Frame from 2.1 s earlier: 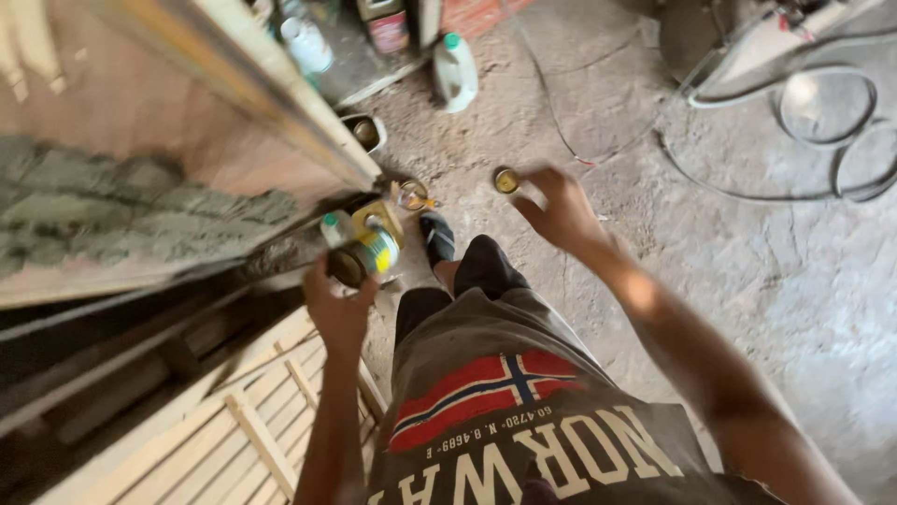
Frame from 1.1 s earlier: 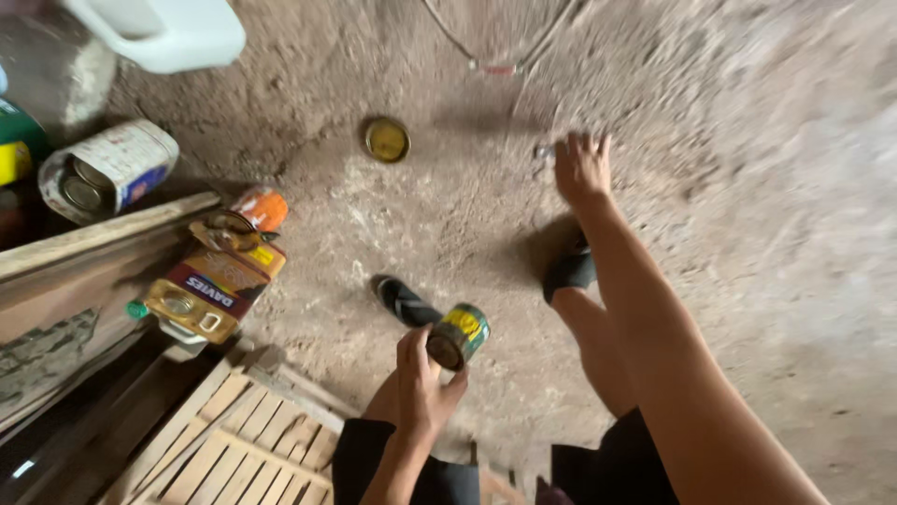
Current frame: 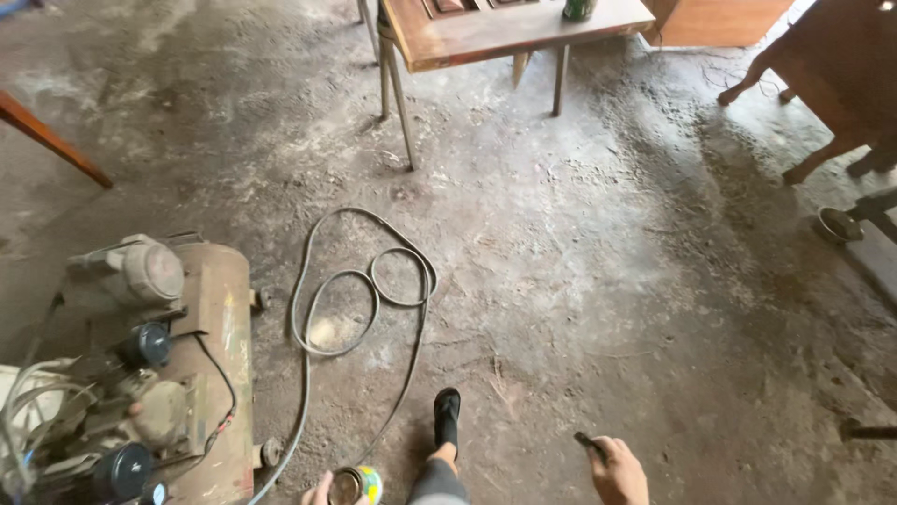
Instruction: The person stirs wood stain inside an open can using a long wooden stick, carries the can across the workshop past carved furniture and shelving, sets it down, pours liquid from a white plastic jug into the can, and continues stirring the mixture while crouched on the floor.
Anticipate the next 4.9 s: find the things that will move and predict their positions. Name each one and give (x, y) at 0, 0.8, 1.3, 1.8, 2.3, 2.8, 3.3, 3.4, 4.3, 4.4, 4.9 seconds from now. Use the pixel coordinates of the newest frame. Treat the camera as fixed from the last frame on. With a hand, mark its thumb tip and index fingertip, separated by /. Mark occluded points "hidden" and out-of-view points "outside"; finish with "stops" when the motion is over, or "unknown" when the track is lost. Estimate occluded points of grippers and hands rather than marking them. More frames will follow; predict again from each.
small green and yellow tin can: (356, 485) (557, 174) (628, 75) (638, 8) (612, 15) (618, 28) (623, 26) (621, 29) (615, 37) stops
small round tin lid: (343, 488) (552, 175) (622, 77) (637, 10) (611, 17) (616, 30) (622, 28) (620, 31) (613, 40) stops
flat metal scraper blade: (589, 443) (695, 304) (709, 80) (687, 3) outside outside (622, 17) (620, 18) outside outside (632, 2)
left hand: (370, 482)/(325, 450) (561, 190)/(549, 158) (633, 88)/(615, 59) (649, 19)/outside (624, 21)/(601, 11) (626, 34)/(607, 27) (626, 34)/(615, 24) (625, 36)/(614, 28) (624, 43)/(595, 31) (623, 53)/(602, 35) (612, 48)/(600, 39)
right hand: (587, 448)/(591, 443) (698, 305)/(700, 301) (713, 89)/(712, 84) (689, 9)/(689, 8) outside (624, 1)/(627, 3) (622, 20)/(622, 22) (618, 19)/(616, 25) (632, 5)/(630, 6) (636, 4)/(631, 3) (629, 13)/(627, 13)

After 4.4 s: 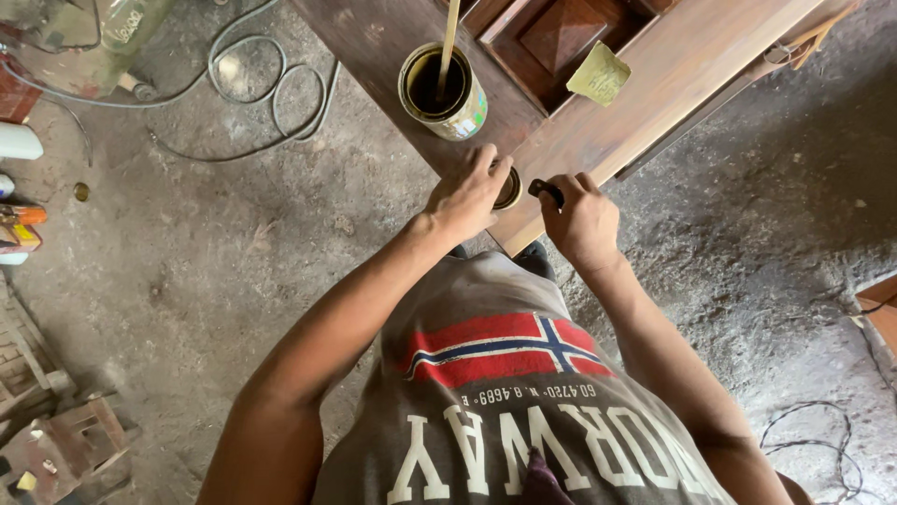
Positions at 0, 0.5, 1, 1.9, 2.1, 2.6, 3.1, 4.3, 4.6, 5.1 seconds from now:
small green and yellow tin can: (507, 188) (507, 183) (504, 182) (499, 179) (499, 179) (499, 179) (499, 179) (503, 184) (511, 183) (379, 123)
small round tin lid: (506, 188) (506, 183) (503, 181) (365, 120) (386, 82) (408, 78) stops
flat metal scraper blade: (544, 189) (523, 182) (524, 183) (546, 150) (555, 158) (562, 156) stops
long wooden stirring stick: (448, 45) (448, 45) (448, 45) (448, 45) (448, 45) (448, 45) (448, 45) (531, 138) (522, 153) (562, 155)
left hand: (491, 213)/(502, 162) (487, 191)/(494, 161) (487, 191)/(509, 121) (371, 137)/(333, 101) (392, 97)/(366, 56) (303, 85)/(332, 54) (400, 115)/(407, 96) (520, 237)/(488, 168) (535, 218)/(502, 163) (428, 157)/(361, 108)
right hand: (544, 193)/(550, 184) (526, 189)/(532, 185) (525, 188)/(528, 184) (565, 164)/(567, 149) (580, 180)/(587, 156) (601, 197)/(615, 173) (590, 151)/(598, 123) (529, 129)/(532, 124) (522, 145)/(526, 141) (607, 202)/(618, 186)

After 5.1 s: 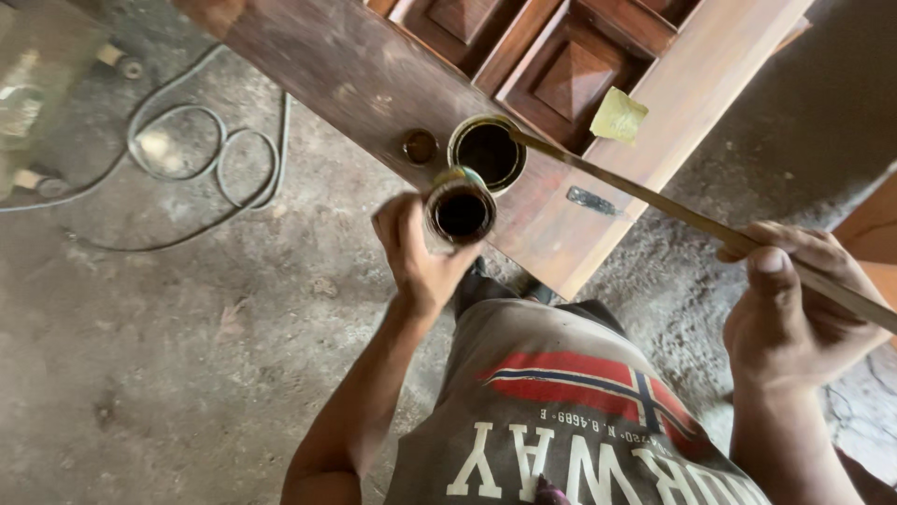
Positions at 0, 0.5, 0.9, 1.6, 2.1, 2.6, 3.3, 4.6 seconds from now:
small green and yellow tin can: (460, 208) (469, 116) (471, 108) (484, 112) (479, 145) (462, 142) (409, 164) (439, 169)
long wooden stirring stick: (708, 224) (675, 275) (653, 291) (658, 200) (642, 181) (681, 179) (573, 147) (639, 183)
left hand: (488, 225)/(430, 194) (479, 145)/(447, 92) (482, 136)/(458, 90) (477, 138)/(477, 87) (465, 174)/(463, 109) (457, 171)/(448, 105) (433, 190)/(378, 144) (451, 194)/(413, 144)
right hand: (768, 262)/(764, 244) (632, 260)/(628, 255) (592, 267)/(602, 255) (637, 194)/(628, 186) (668, 178)/(651, 178) (711, 176)/(696, 174) (528, 142)/(532, 153) (609, 173)/(608, 176)

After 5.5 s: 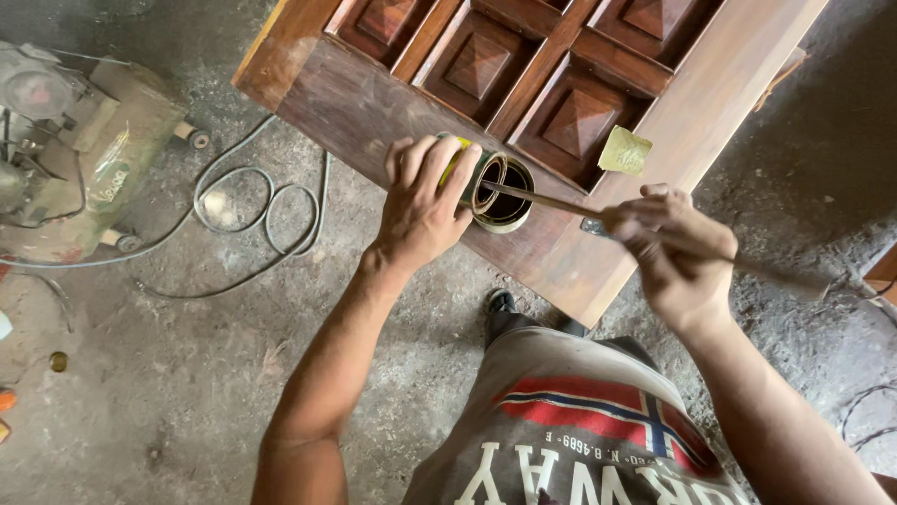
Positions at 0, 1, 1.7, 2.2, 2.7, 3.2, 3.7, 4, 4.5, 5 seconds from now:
small green and yellow tin can: (469, 174) (444, 199) (418, 222) (433, 219) (460, 197) (498, 186) (482, 195) (442, 220) (572, 273) (576, 263)
long wooden stirring stick: (652, 233) (605, 191) (571, 196) (578, 200) (703, 235) (669, 247) (663, 212) (698, 203) (593, 168) (581, 199)
left hand: (470, 202)/(474, 144) (454, 226)/(428, 172) (443, 243)/(400, 199) (456, 240)/(416, 196) (472, 219)/(441, 171) (486, 214)/(492, 157) (490, 224)/(461, 173) (465, 237)/(421, 207) (589, 294)/(561, 256) (532, 255)/(464, 221)
right hand: (624, 224)/(614, 223) (570, 185)/(571, 185) (536, 187)/(537, 192) (556, 190)/(560, 196) (734, 242)/(725, 234) (632, 233)/(627, 233) (704, 211)/(686, 209) (730, 193)/(713, 197) (556, 165)/(561, 174) (550, 198)/(548, 200)

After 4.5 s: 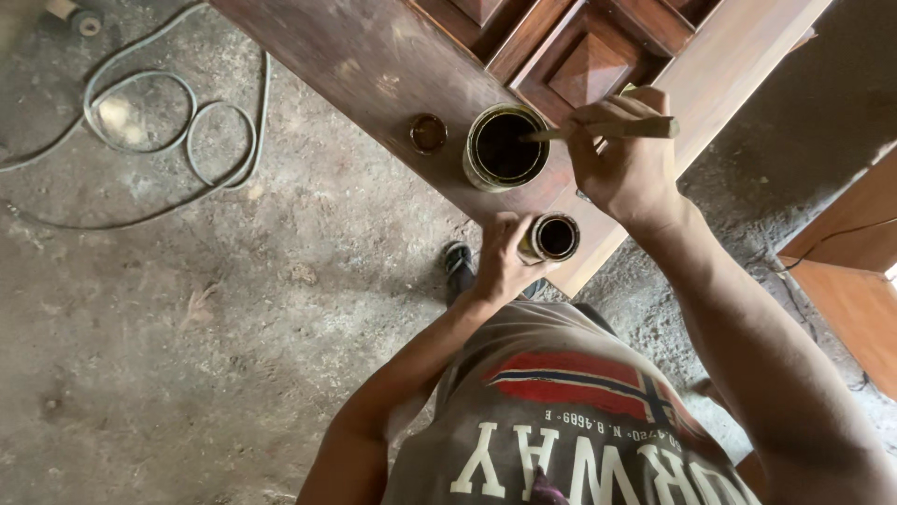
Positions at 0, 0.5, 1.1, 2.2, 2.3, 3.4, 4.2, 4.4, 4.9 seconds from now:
large open can of wood stain: (505, 149) (505, 149) (514, 147) (604, 200) (606, 199) (618, 190) (629, 182) (628, 176) (639, 174)
long wooden stirring stick: (598, 130) (585, 165) (704, 273) (758, 310) (750, 320) (765, 316) (818, 280) (801, 304) (820, 301)
left hand: (557, 259)/(536, 218) (505, 215)/(439, 171) (526, 191)/(500, 127) (591, 229)/(610, 188) (593, 230)/(613, 189) (610, 224)/(626, 179) (615, 215)/(637, 169) (614, 211)/(639, 165) (627, 210)/(651, 163)
right hand: (558, 120)/(562, 132) (550, 159)/(548, 161) (672, 254)/(678, 238) (723, 297)/(733, 287) (721, 294)/(730, 286) (733, 293)/(743, 286) (772, 262)/(784, 255) (769, 281)/(779, 284) (781, 284)/(795, 278)

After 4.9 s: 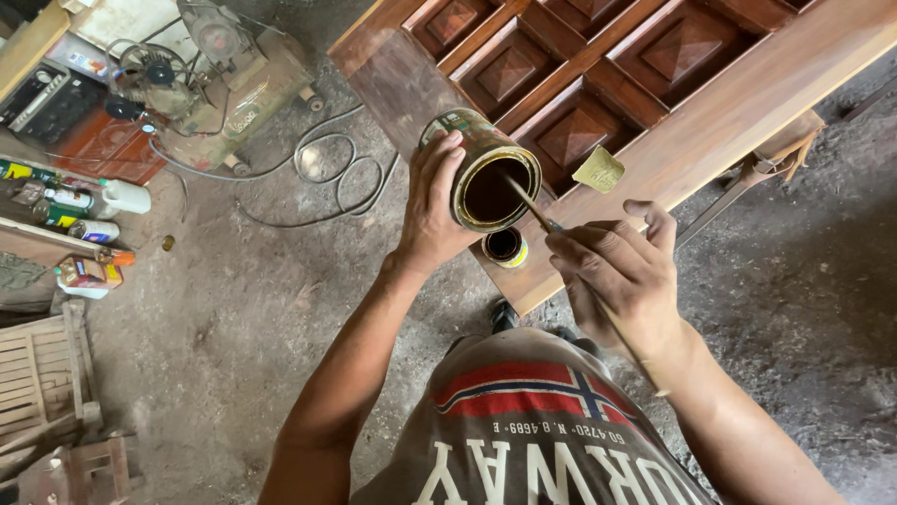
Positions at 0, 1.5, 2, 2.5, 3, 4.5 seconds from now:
large open can of wood stain: (484, 173) (483, 171) (480, 172) (481, 175) (454, 183) outside
long wooden stirring stick: (586, 281) (636, 255) (649, 236) (647, 231) (617, 221) (59, 490)
left hand: (510, 215)/(458, 151) (505, 216)/(455, 152) (501, 213)/(448, 148) (502, 219)/(449, 153) (482, 217)/(415, 160) outside
right hand: (561, 263)/(550, 248) (612, 243)/(606, 230) (653, 232)/(647, 219) (661, 231)/(651, 221) (625, 220)/(619, 209) (45, 484)/(45, 492)

